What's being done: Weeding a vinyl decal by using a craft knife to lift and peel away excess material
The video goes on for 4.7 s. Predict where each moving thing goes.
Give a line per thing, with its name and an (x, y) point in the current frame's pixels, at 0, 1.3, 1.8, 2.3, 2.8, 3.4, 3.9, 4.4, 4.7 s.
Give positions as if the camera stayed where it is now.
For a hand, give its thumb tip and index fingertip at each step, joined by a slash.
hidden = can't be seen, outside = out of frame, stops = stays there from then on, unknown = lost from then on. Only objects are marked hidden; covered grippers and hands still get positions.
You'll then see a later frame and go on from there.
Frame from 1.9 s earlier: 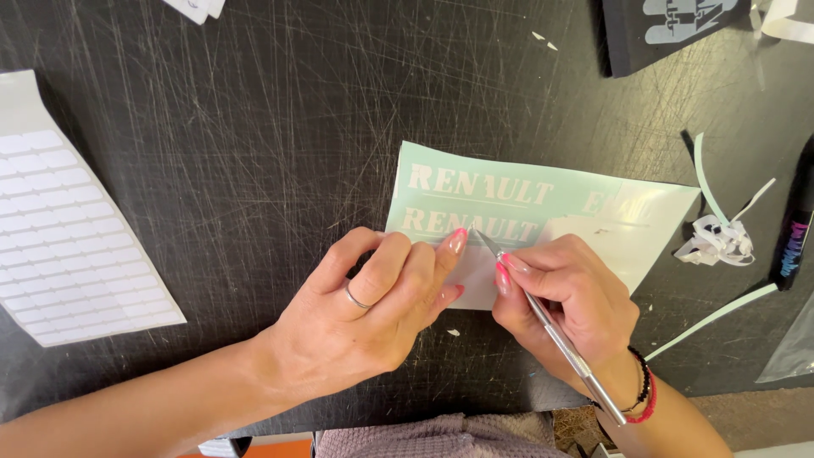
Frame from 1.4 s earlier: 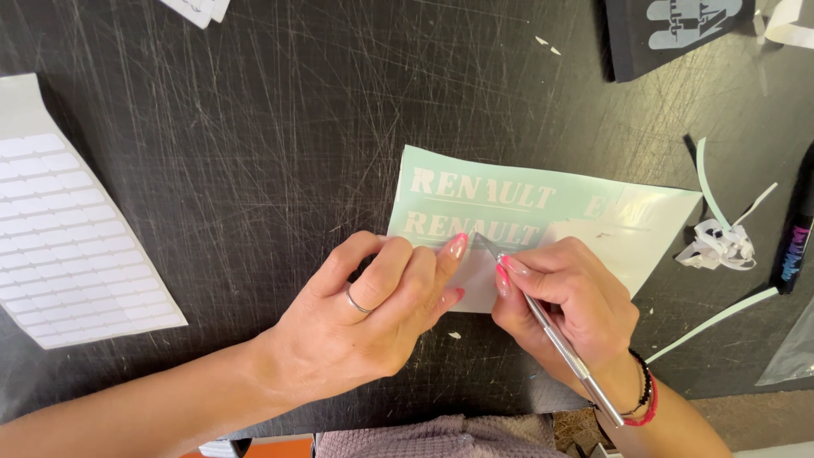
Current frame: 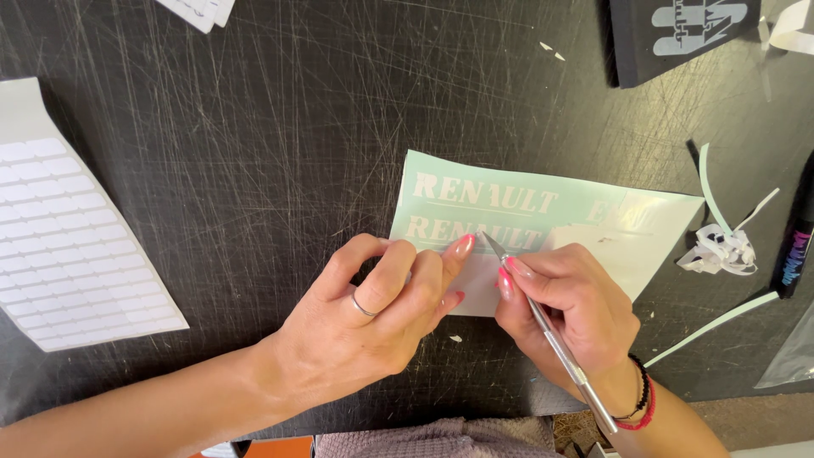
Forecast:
silver craft knife: (549, 331) (562, 329) (544, 331) (532, 333) (549, 325) (744, 321) outside outside outside
left hand: (465, 293)/(466, 241) (464, 282)/(466, 242) (467, 286)/(468, 238) (456, 277)/(465, 241) (463, 282)/(465, 236) (444, 301)/(428, 286) (440, 323)/(427, 303) (458, 302)/(469, 243) (464, 299)/(470, 238)
right hand: (510, 268)/(515, 277) (503, 261)/(515, 275) (497, 266)/(511, 272) (497, 268)/(504, 280) (511, 271)/(510, 272) (713, 272)/(731, 260) outside outside outside

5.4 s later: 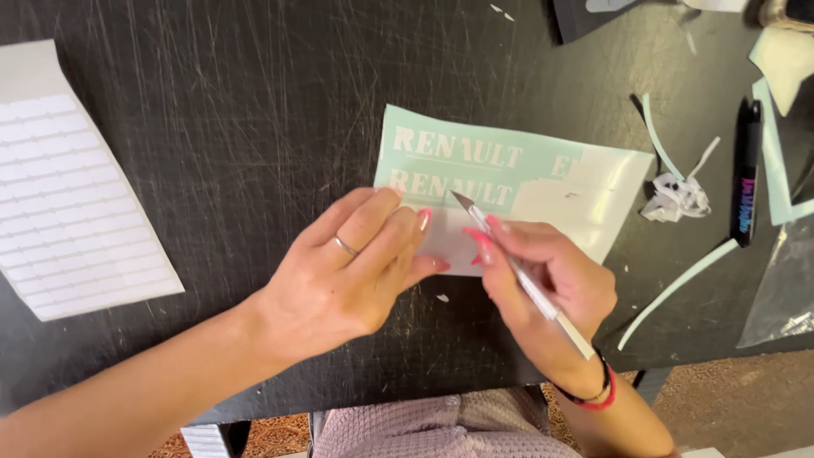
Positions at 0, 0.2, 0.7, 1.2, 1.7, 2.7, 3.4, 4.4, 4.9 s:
silver craft knife: (521, 275) (532, 288) (513, 297) (510, 294) (514, 283) (513, 285) (519, 291) (516, 277) (518, 277)
left hand: (449, 256)/(416, 223) (449, 253)/(421, 213) (447, 247)/(422, 208) stops
right hand: (492, 254)/(505, 235) (500, 247)/(519, 256) (484, 258)/(479, 267) (487, 253)/(481, 260) (487, 250)/(497, 249) (484, 251)/(491, 254) (486, 255)/(487, 259) (484, 247)/(498, 248) (483, 249)/(497, 243)

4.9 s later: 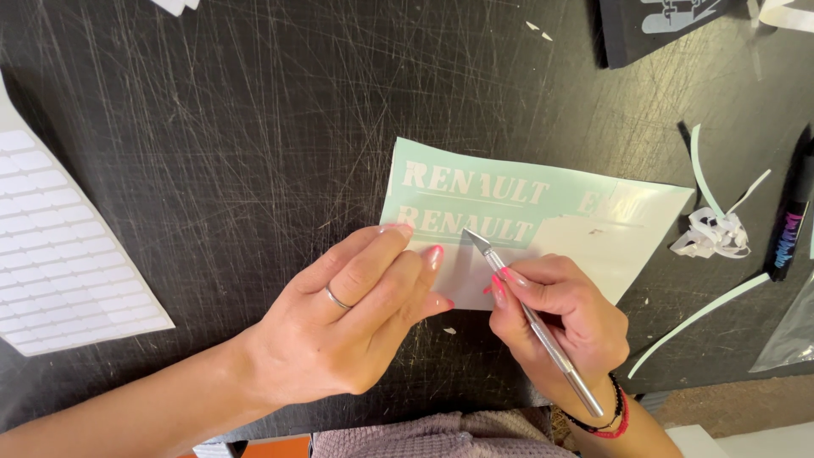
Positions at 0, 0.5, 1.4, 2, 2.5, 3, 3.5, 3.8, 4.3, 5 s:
silver craft knife: (534, 322) (535, 323) (555, 334) (737, 312) (784, 393) (713, 378) (742, 377) (550, 342) (533, 337) (544, 338)
mint and white RENAULT vinyl decal sheet: (523, 233) (523, 233) (523, 233) (523, 233) (514, 245) (516, 247) (503, 234) stops
left hand: (454, 303)/(436, 256) (470, 309)/(465, 221) (465, 376)/(434, 336) (448, 317)/(426, 276) (466, 357)/(431, 304) (535, 406)/(519, 351) (541, 377)/(542, 299) (520, 373)/(500, 295) (522, 365)/(496, 287) (519, 363)/(499, 283)
right hand: (496, 286)/(512, 283) (498, 286)/(511, 282) (516, 288)/(534, 298) (749, 305)/(734, 283) (768, 344)/(777, 360) (660, 332)/(673, 337) (681, 325)/(699, 316) (528, 299)/(530, 317) (514, 297)/(526, 300) (521, 296)/(532, 300)

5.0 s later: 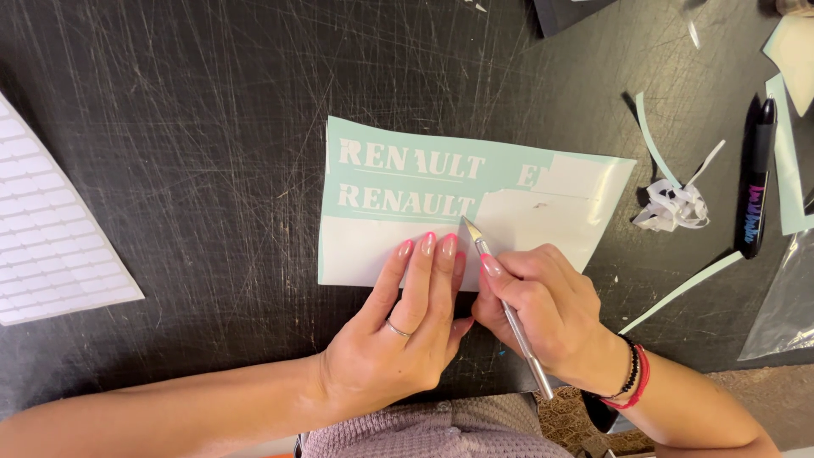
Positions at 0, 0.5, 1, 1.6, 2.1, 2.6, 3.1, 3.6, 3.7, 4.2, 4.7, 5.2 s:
silver craft knife: (507, 308) (507, 308) (505, 305) (501, 306) (503, 307) (505, 307) (508, 309) (553, 304) (550, 303) (553, 298) (532, 303) (528, 299)
left hand: (476, 327)/(457, 250) (475, 329)/(456, 251) (474, 327)/(457, 251) (473, 330)/(455, 250) (473, 331)/(455, 252) (434, 256)/(436, 209) (448, 263)/(458, 204) (458, 260)/(443, 201) (460, 258)/(444, 197) (478, 308)/(454, 251) (464, 292)/(430, 281) (462, 290)/(429, 290)
right hand: (486, 268)/(494, 270) (485, 269)/(494, 271) (483, 270)/(493, 270) (480, 271)/(493, 273) (481, 272)/(494, 272) (487, 271)/(492, 268) (487, 270)/(492, 271) (519, 266)/(523, 262) (519, 267)/(524, 262) (516, 262)/(524, 257) (498, 269)/(500, 260) (497, 269)/(499, 262)

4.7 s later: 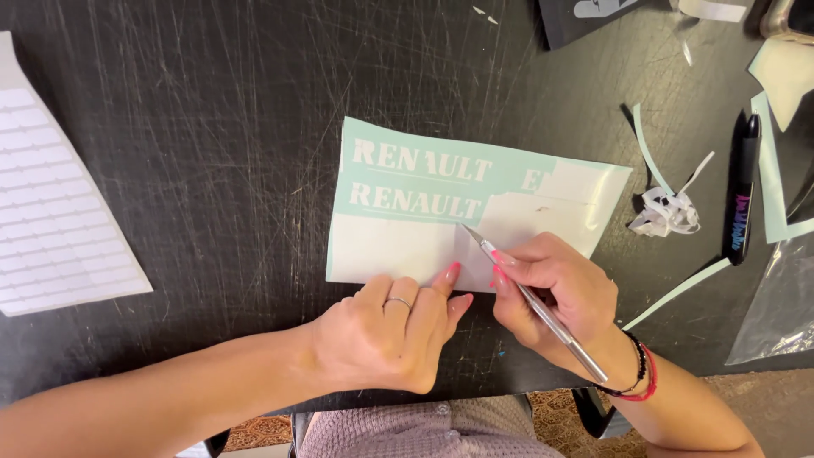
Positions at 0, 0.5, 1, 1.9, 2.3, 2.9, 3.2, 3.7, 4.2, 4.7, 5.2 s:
silver craft knife: (535, 303) (532, 299) (561, 299) (561, 298) (565, 298) (660, 280) (680, 259) (615, 215) (734, 334) (788, 343) outside
mint and white RENAULT vinyl decal sheet: (472, 211) (472, 211) (472, 211) (472, 211) (472, 211) (460, 217) (458, 222) (466, 230) (569, 206) (578, 232) (595, 259)
left hand: (472, 291)/(438, 280) (470, 289)/(437, 289) (470, 292)/(441, 274) (468, 295)/(438, 277) (472, 319)/(447, 275) (447, 344)/(429, 292) (434, 342)/(417, 292) (429, 342)/(414, 293) (401, 334)/(377, 236) (442, 238)/(477, 206) (461, 259)/(502, 200)
right hand: (503, 270)/(505, 261) (501, 271)/(504, 263) (524, 270)/(530, 267) (526, 266)/(528, 263) (530, 266)/(534, 260) (629, 238)/(637, 240) (647, 219)/(639, 191) (532, 248)/(592, 200) (623, 279)/(682, 303) (733, 341)/(784, 301) (734, 334)/outside

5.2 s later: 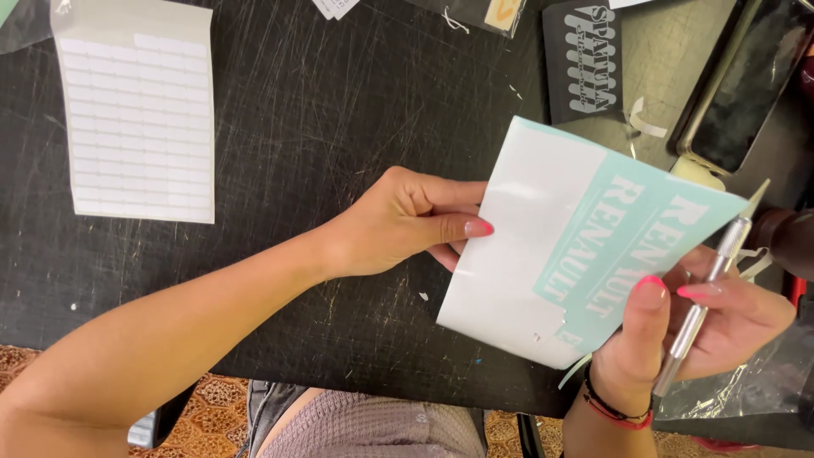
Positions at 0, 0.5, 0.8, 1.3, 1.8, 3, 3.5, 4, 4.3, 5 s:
silver craft knife: (710, 289) (724, 305) (721, 307) (713, 292) (712, 286) (681, 257) (684, 255) (592, 208) (621, 235) (587, 270)
mint and white RENAULT vinyl decal sheet: (572, 242) (578, 243) (573, 243) (558, 242) (551, 241) (540, 249) (548, 237) (493, 232) (482, 222) (482, 222)
left hand: (482, 228)/(513, 198) (481, 231)/(512, 198) (480, 232)/(513, 193) (473, 224)/(503, 175) (474, 226)/(502, 173) (467, 249)/(496, 200) (471, 230)/(496, 186) (468, 240)/(458, 160) (463, 244)/(449, 168) (453, 260)/(437, 199)
right hand: (655, 282)/(704, 296) (653, 285)/(709, 313) (649, 279)/(705, 314) (632, 271)/(692, 290) (633, 277)/(703, 283) (625, 267)/(646, 269) (616, 245)/(657, 248) (549, 197)/(576, 188) (620, 212)/(606, 184) (549, 249)/(548, 228)

